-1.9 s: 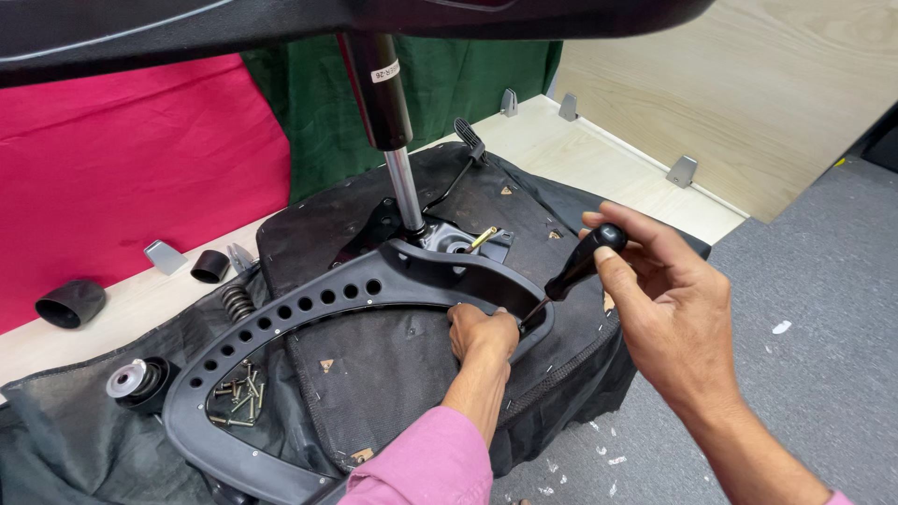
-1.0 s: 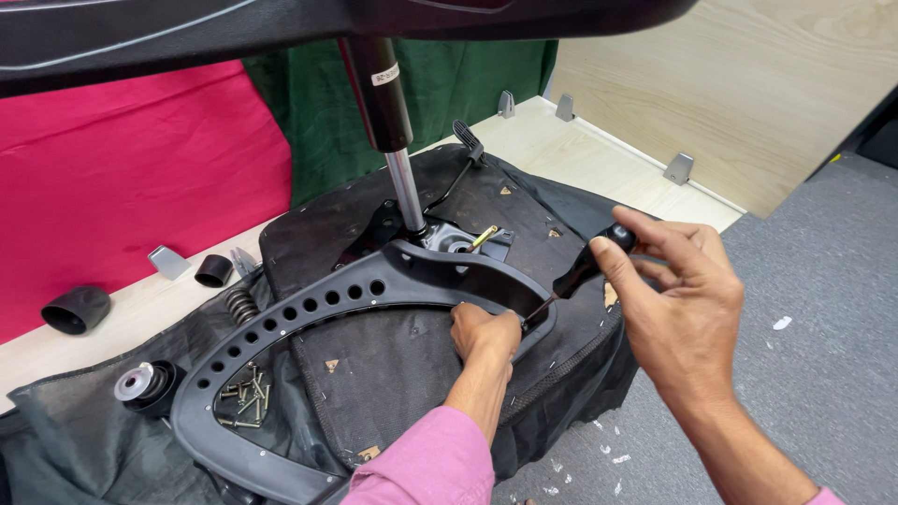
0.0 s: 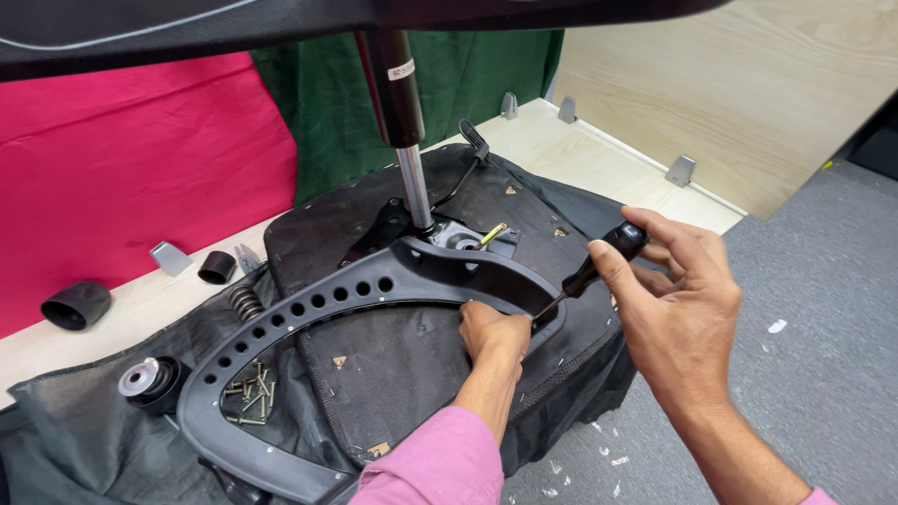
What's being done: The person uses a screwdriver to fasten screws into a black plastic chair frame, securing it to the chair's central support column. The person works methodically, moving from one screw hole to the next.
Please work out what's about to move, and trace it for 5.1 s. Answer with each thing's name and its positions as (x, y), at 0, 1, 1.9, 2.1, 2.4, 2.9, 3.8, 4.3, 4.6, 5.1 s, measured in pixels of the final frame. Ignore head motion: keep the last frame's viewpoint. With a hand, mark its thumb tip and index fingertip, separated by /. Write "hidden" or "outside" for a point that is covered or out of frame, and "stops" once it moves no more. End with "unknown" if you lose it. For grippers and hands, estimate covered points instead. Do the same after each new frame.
black-handled screwdriver: (589, 271) (579, 266) (585, 274) (586, 272) (586, 273) (602, 270) (584, 265) (564, 261) (540, 251) (520, 247)
left hand: (525, 323)/(486, 314) (528, 318)/(485, 311) (524, 319)/(496, 309) (523, 321)/(493, 310) (525, 318)/(493, 315) (517, 317)/(491, 319) (508, 325)/(506, 311) (475, 332)/(470, 332) (466, 307)/(465, 296) (476, 306)/(473, 300)
right hand: (600, 251)/(622, 215) (585, 252)/(606, 208) (594, 259)/(613, 220) (607, 257)/(624, 212) (599, 255)/(618, 216) (618, 251)/(637, 216) (614, 246)/(632, 211) (588, 239)/(609, 204) (555, 231)/(572, 193) (529, 229)/(540, 192)

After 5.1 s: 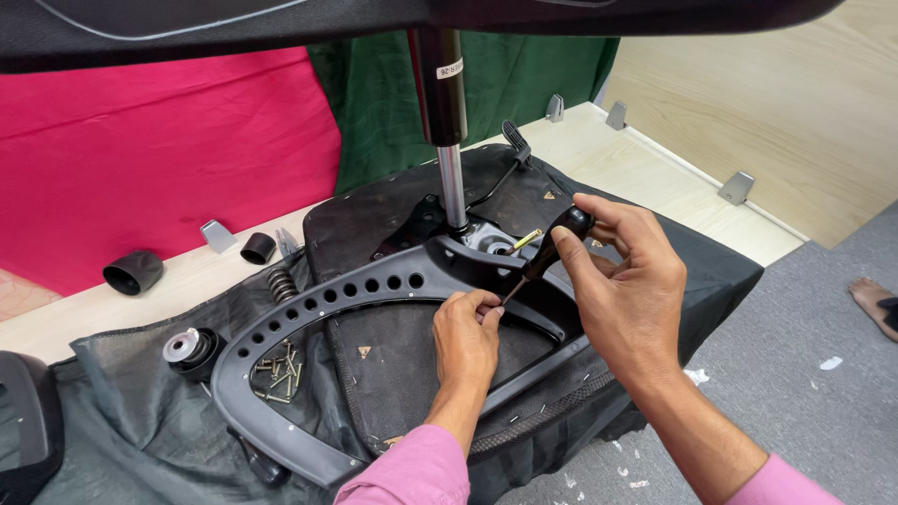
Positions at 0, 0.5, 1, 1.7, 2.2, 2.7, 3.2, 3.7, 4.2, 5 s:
black-handled screwdriver: (547, 252) (534, 254) (528, 255) (532, 260) (536, 261) (527, 263) (502, 259) (509, 263) (533, 258) (523, 260)
left hand: (498, 308)/(496, 302) (498, 309)/(494, 302) (497, 307)/(494, 305) (499, 309)/(490, 299) (501, 309)/(499, 303) (502, 311)/(496, 303) (505, 317)/(496, 302) (505, 309)/(498, 305) (508, 314)/(490, 311) (494, 304)/(478, 309)
right hand: (557, 235)/(573, 199) (534, 235)/(558, 205) (529, 240)/(556, 211) (537, 234)/(577, 223) (537, 234)/(574, 223) (522, 237)/(562, 227) (504, 254)/(493, 219) (507, 255)/(515, 213) (541, 242)/(549, 201) (528, 240)/(536, 204)

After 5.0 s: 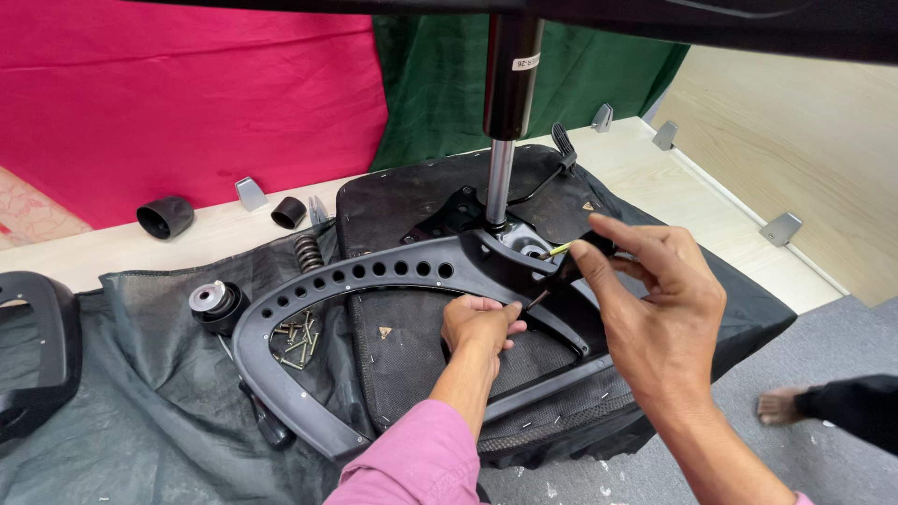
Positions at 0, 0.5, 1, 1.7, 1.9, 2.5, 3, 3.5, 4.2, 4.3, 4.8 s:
black-handled screwdriver: (570, 269) (569, 251) (594, 263) (577, 255) (563, 250) (563, 243) (563, 249) (564, 240) (565, 242) (560, 244) (559, 250)
left hand: (517, 306)/(500, 309) (515, 307)/(497, 311) (514, 310)/(501, 310) (511, 300)/(501, 306) (511, 297)/(499, 301) (513, 300)/(505, 298) (526, 303)/(517, 300) stops
right hand: (579, 249)/(593, 214) (606, 244)/(625, 206) (629, 250)/(640, 217) (620, 248)/(634, 212) (592, 238)/(609, 210) (599, 231)/(606, 197) (589, 236)/(613, 203) (599, 231)/(623, 190) (594, 233)/(616, 193) (589, 233)/(602, 196) (583, 236)/(602, 204)

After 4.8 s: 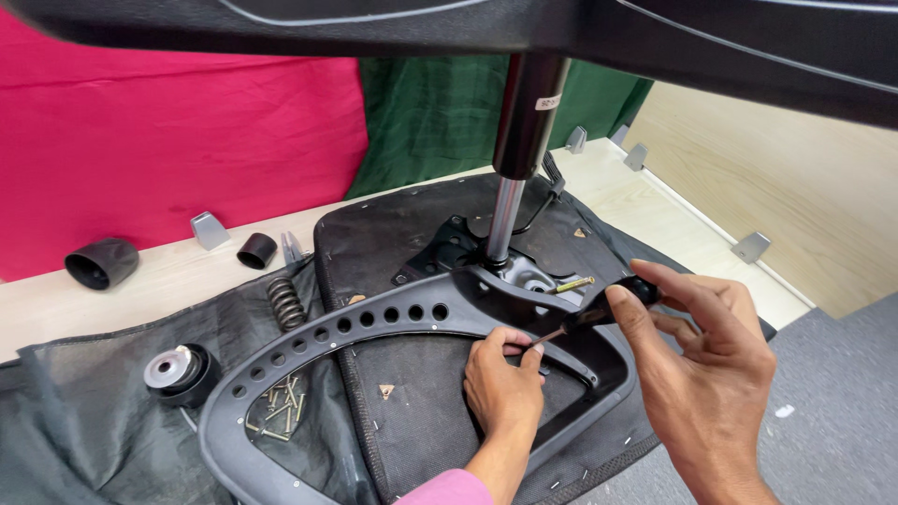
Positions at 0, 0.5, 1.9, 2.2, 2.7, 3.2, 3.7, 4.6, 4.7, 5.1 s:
black-handled screwdriver: (593, 311) (598, 303) (606, 310) (599, 316) (571, 299) (584, 297) (585, 293) (596, 310) (598, 306) (598, 300)
left hand: (539, 347)/(526, 346) (536, 351)/(523, 351) (537, 360)/(528, 355) (534, 361)/(526, 357) (536, 363)/(529, 359) (539, 363)/(532, 357) (537, 361)/(529, 360) (524, 356)/(507, 361) (522, 357)/(506, 362) (521, 356)/(507, 354)
right hand: (620, 297)/(637, 263) (629, 301)/(650, 259) (641, 296)/(633, 253) (632, 301)/(642, 251) (604, 280)/(591, 244) (624, 265)/(604, 229) (620, 271)/(611, 239) (626, 295)/(629, 257) (630, 282)/(630, 240) (634, 284)/(637, 235)

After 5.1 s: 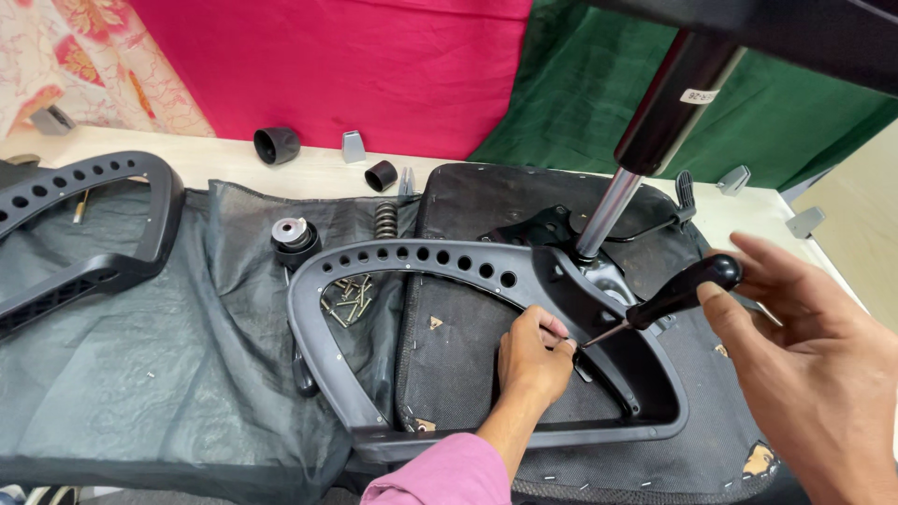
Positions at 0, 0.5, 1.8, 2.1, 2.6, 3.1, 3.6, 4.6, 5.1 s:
black-handled screwdriver: (665, 300) (683, 303) (648, 307) (652, 309) (654, 299) (652, 303) (659, 302) (663, 303) (671, 312)
left hand: (571, 344)/(559, 337) (572, 343)/(565, 337) (581, 356)/(577, 346) stops
right hand: (711, 295)/(738, 248) (728, 297)/(769, 252) (676, 315)/(693, 273) (683, 303)/(686, 260) (696, 287)/(693, 235) (687, 293)/(700, 253) (704, 294)/(706, 252) (700, 295)/(711, 255) (692, 293)/(732, 252)

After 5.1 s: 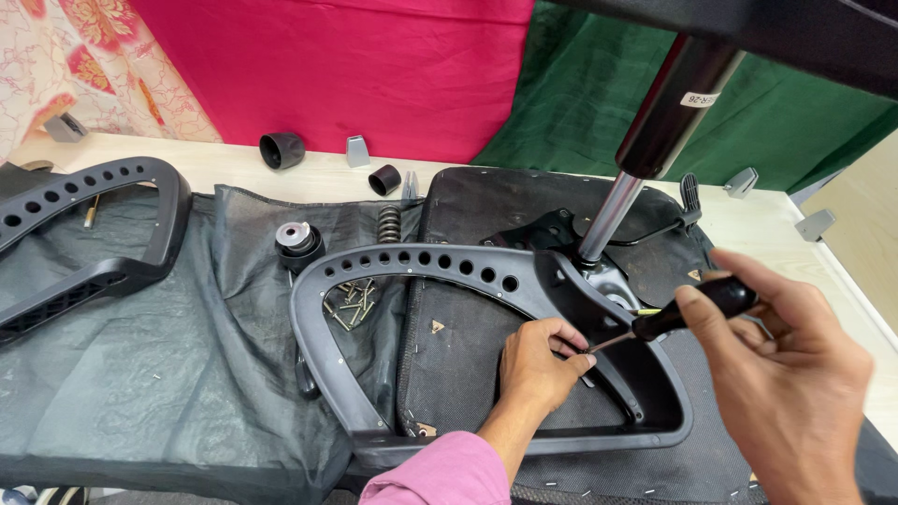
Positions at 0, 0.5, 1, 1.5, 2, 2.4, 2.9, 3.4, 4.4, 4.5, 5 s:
black-handled screwdriver: (672, 316) (693, 315) (693, 318) (683, 320) (659, 322) (659, 319) (660, 307) (661, 309) (657, 311) (659, 310) (665, 306)
left hand: (590, 361)/(582, 351) (591, 360)/(583, 353) (582, 347)/(574, 344) (576, 347)/(557, 331) (577, 348)/(560, 336) (575, 347)/(566, 341) (584, 359)/(575, 350) (586, 362)/(580, 351) stops
right hand: (693, 297)/(733, 255) (724, 294)/(770, 263) (728, 303)/(777, 274) (709, 305)/(754, 272) (685, 326)/(710, 274) (681, 314)/(703, 265) (695, 304)/(720, 261) (681, 298)/(714, 258) (681, 291)/(707, 260) (695, 291)/(716, 261) (702, 295)/(711, 255)

